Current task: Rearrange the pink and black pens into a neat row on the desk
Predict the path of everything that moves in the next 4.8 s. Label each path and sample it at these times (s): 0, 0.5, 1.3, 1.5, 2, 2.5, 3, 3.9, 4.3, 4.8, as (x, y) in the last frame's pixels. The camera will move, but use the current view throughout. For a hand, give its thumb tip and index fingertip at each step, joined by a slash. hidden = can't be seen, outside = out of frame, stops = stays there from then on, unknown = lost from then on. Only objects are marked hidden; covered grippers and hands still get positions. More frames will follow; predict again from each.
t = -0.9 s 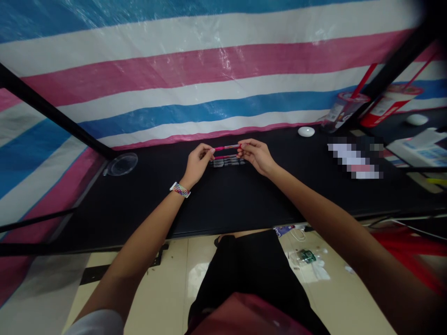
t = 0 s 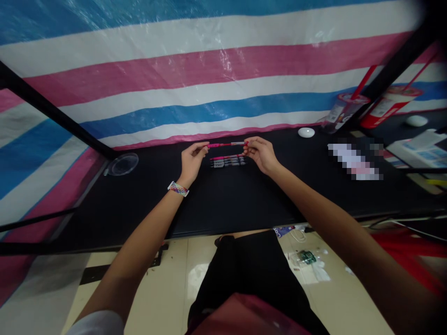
left hand: (207, 147)/(209, 144) (207, 147)/(208, 144) (207, 146)/(206, 142) (207, 146)/(206, 143) (213, 148)/(213, 150) (210, 146)/(208, 159) (218, 153)/(215, 151) (219, 154)/(213, 140) (213, 148)/(216, 153) (218, 153)/(219, 154)
right hand: (247, 144)/(247, 142) (250, 142)/(250, 140) (251, 141)/(251, 139) (252, 142)/(251, 139) (241, 148)/(242, 145) (239, 149)/(240, 146) stops

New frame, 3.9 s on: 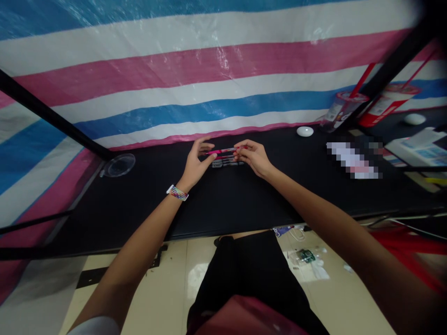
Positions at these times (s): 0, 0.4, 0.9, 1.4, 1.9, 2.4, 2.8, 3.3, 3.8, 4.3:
left hand: (218, 154)/(211, 140) (211, 148)/(214, 153) (216, 153)/(217, 154) (214, 151)/(214, 148) (215, 151)/(214, 148) (218, 153)/(217, 150) (214, 150)/(213, 147) stops
right hand: (235, 150)/(236, 148) (234, 150)/(236, 148) (235, 150)/(236, 148) (239, 146)/(235, 144) (246, 139)/(231, 139) (247, 142)/(237, 140) (248, 140)/(237, 140) stops

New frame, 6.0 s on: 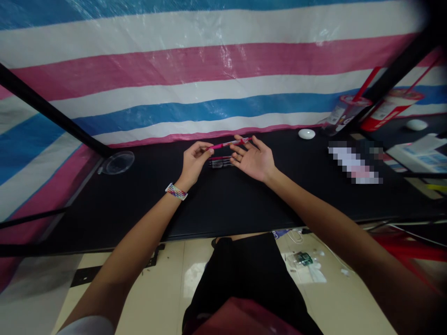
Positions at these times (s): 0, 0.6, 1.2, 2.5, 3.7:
pink pen with clear barrel: (228, 143) (228, 143) (222, 146) (225, 154) (227, 154)
left hand: (214, 151)/(213, 147) (213, 150)/(212, 147) (212, 148)/(211, 145) (210, 155)/(214, 152) (205, 143)/(212, 139)
right hand: (251, 134)/(236, 138) (247, 135)/(235, 139) (237, 146)/(236, 144) (242, 154)/(231, 153) (241, 145)/(232, 141)

